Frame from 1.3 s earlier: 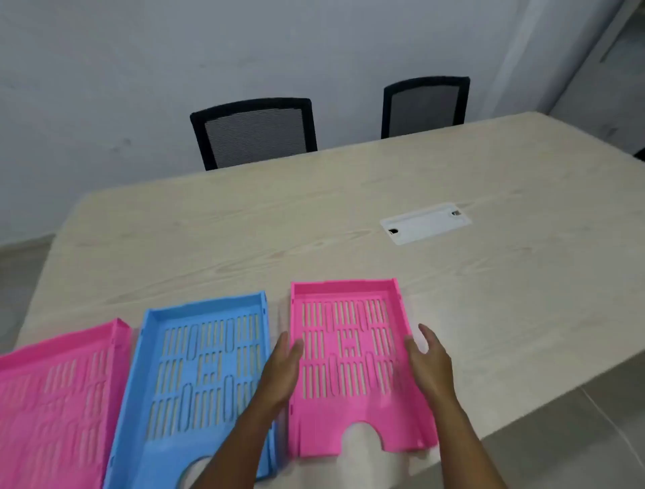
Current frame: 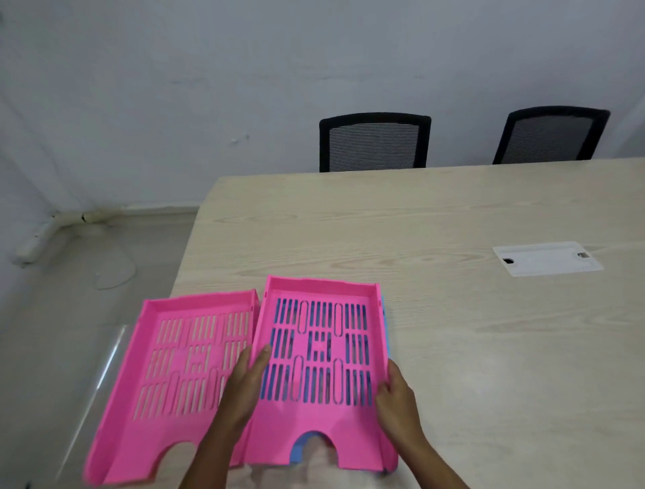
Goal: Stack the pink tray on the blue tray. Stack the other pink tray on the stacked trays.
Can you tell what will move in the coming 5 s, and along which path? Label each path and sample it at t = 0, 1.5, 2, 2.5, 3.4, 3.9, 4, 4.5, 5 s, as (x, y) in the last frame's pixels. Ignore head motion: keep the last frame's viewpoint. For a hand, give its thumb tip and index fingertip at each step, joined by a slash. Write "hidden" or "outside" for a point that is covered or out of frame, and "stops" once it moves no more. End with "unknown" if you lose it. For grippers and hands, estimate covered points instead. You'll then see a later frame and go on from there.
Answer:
pink plastic tray: (319, 363) (371, 351) stops
pink plastic tray: (186, 375) (186, 375) (200, 376) (204, 358) (371, 339) (380, 343) (382, 343) (379, 347) (375, 347)
blue plastic tray: (326, 369) (326, 369) (326, 369) (326, 369) (326, 369) (326, 369) (326, 369) (326, 369) (380, 361)
left hand: (269, 343)/(253, 334) (278, 355)/(268, 337) (119, 399)/(98, 387) (115, 402)/(118, 384) (313, 369)/(301, 368) (322, 368)/(312, 365) (323, 369)/(314, 366) (320, 338)/(310, 327) (325, 336)/(328, 338)
right hand: (385, 387)/(374, 360) (380, 340)/(388, 314) (247, 372)/(262, 348) (238, 355)/(240, 331) (439, 344)/(431, 320) (456, 348)/(448, 321) (457, 347)/(450, 321) (459, 355)/(450, 335) (443, 331)/(423, 341)

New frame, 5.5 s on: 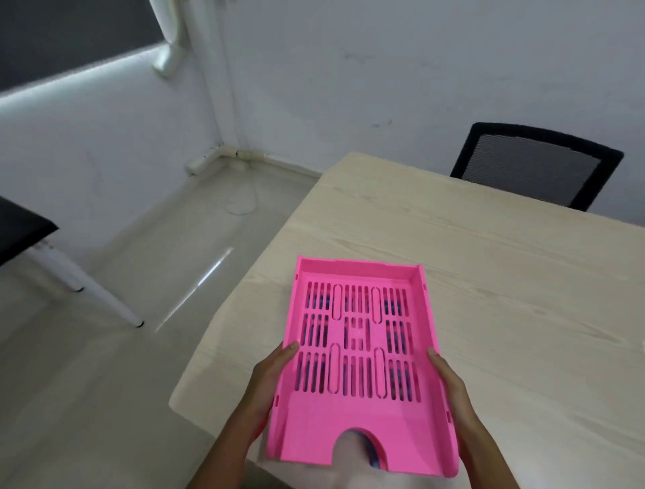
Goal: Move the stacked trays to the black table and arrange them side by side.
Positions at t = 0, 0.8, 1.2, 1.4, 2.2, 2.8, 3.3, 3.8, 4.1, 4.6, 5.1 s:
pink plastic tray: (358, 353) outside outside outside outside outside outside outside outside outside outside
blue plastic tray: (356, 369) (29, 372) outside outside hidden hidden outside stops
left hand: (300, 344)/(309, 347) outside outside outside outside outside outside outside outside outside outside
right hand: (426, 348)/(407, 350) (31, 308)/(30, 332) outside outside outside outside outside outside outside outside outside

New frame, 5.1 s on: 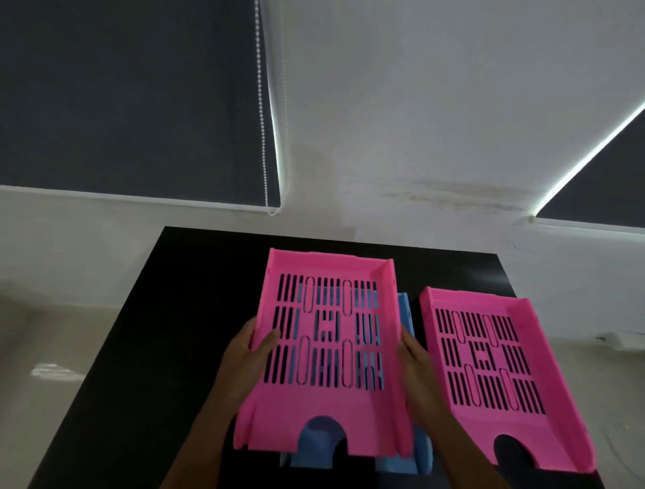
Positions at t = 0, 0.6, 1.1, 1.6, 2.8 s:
pink plastic tray: (326, 345) (207, 367) (215, 369) stops
blue plastic tray: (348, 375) (348, 375) (348, 375) (352, 373) (358, 328)
left hand: (276, 333)/(276, 318) (134, 359)/(145, 354) (224, 350)/(197, 324) (304, 387)/(289, 347) (317, 332)/(299, 301)
right hand: (396, 341)/(386, 323) (240, 360)/(242, 334) (315, 337)/(320, 317) (413, 393)/(431, 367) (413, 347)/(415, 332)

